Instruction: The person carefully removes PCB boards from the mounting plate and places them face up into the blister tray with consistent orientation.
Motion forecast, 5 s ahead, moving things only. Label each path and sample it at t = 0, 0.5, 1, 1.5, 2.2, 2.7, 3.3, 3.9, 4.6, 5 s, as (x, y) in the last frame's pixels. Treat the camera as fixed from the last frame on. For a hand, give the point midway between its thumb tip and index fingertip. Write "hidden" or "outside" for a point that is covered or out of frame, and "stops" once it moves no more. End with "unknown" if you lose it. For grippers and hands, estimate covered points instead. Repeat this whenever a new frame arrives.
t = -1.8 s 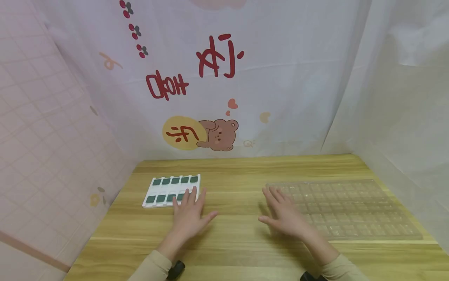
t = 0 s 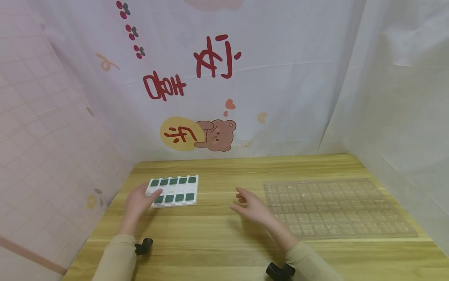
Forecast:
white plastic mounting plate: (171, 190) (171, 190) (171, 191) (171, 191) (170, 191) (175, 193) (184, 197) (189, 200) (196, 203) (201, 204)
small green PCB board: (192, 180) (192, 180) (192, 179) (192, 180) (192, 179) (197, 181) (206, 186) (211, 188) (218, 191) (222, 192)
small green PCB board: (189, 197) (189, 197) (190, 196) (189, 197) (190, 197) (195, 199) (204, 205) (210, 208) (216, 211) (222, 212)
left hand: (153, 187) (147, 186) (147, 186) (146, 189) (148, 190) (153, 191) (162, 195) (166, 198) (172, 201) (177, 203)
right hand: (234, 198) (225, 195) (219, 190) (213, 188) (211, 186) (210, 186) (211, 189) (215, 197) (222, 201) (228, 203)

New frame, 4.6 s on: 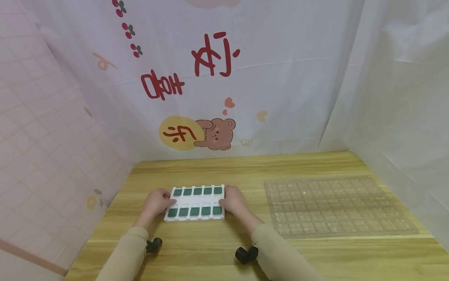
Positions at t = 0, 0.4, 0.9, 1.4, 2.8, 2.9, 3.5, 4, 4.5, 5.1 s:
white plastic mounting plate: (196, 203) (201, 204) (208, 205) (216, 207) (227, 210) (227, 210) (230, 210) stops
small green PCB board: (218, 190) (223, 191) (231, 193) (238, 194) (249, 197) (249, 197) (251, 197) stops
small green PCB board: (217, 211) (222, 212) (231, 213) (239, 216) (252, 219) (252, 219) (255, 219) stops
left hand: (172, 201) (177, 203) (184, 205) (191, 206) (203, 209) (203, 209) (206, 209) stops
right hand: (223, 200) (229, 202) (238, 203) (246, 204) (258, 206) (258, 206) (261, 206) stops

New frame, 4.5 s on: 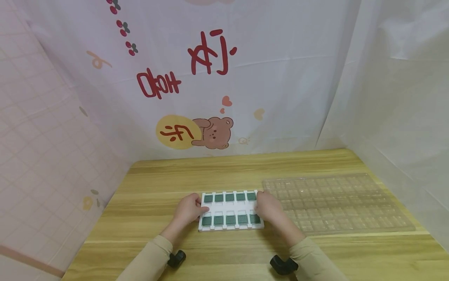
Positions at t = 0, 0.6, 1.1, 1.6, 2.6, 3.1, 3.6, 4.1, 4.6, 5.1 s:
left hand: (205, 210) (206, 210) (202, 203) (201, 196) (206, 202) stops
right hand: (261, 205) (261, 204) (257, 200) (242, 194) (216, 193) (220, 187) (234, 187) (245, 193) (251, 197) (252, 199)

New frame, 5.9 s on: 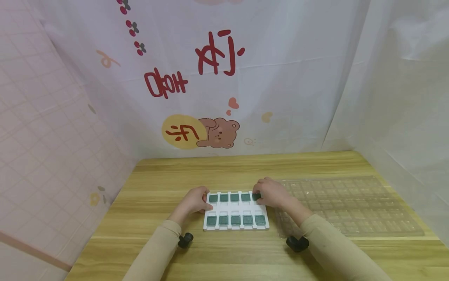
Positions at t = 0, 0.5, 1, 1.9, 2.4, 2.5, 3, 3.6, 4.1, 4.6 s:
small green PCB board: (257, 197) (257, 197) (256, 197) (262, 190) (276, 184) (278, 183) (280, 182) (276, 182) stops
right hand: (257, 200) (257, 200) (257, 200) (263, 193) (277, 187) stops

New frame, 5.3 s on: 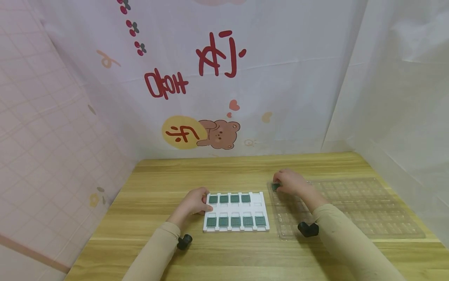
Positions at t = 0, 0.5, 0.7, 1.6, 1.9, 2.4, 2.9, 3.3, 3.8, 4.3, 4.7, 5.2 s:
right hand: (278, 188) (278, 188) (278, 188) (267, 188) (266, 189) (261, 204) (260, 217) (260, 223) stops

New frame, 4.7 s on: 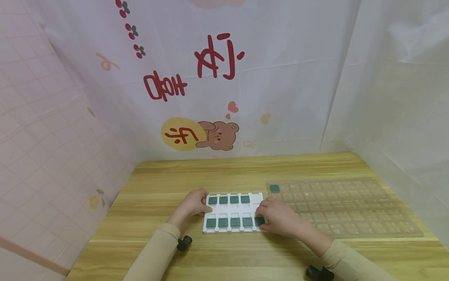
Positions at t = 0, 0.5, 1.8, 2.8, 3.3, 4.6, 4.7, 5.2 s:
small green PCB board: (260, 221) (260, 221) (269, 210) (284, 190) (286, 187) stops
right hand: (260, 224) (260, 224) (270, 213) (285, 193) (287, 189) stops

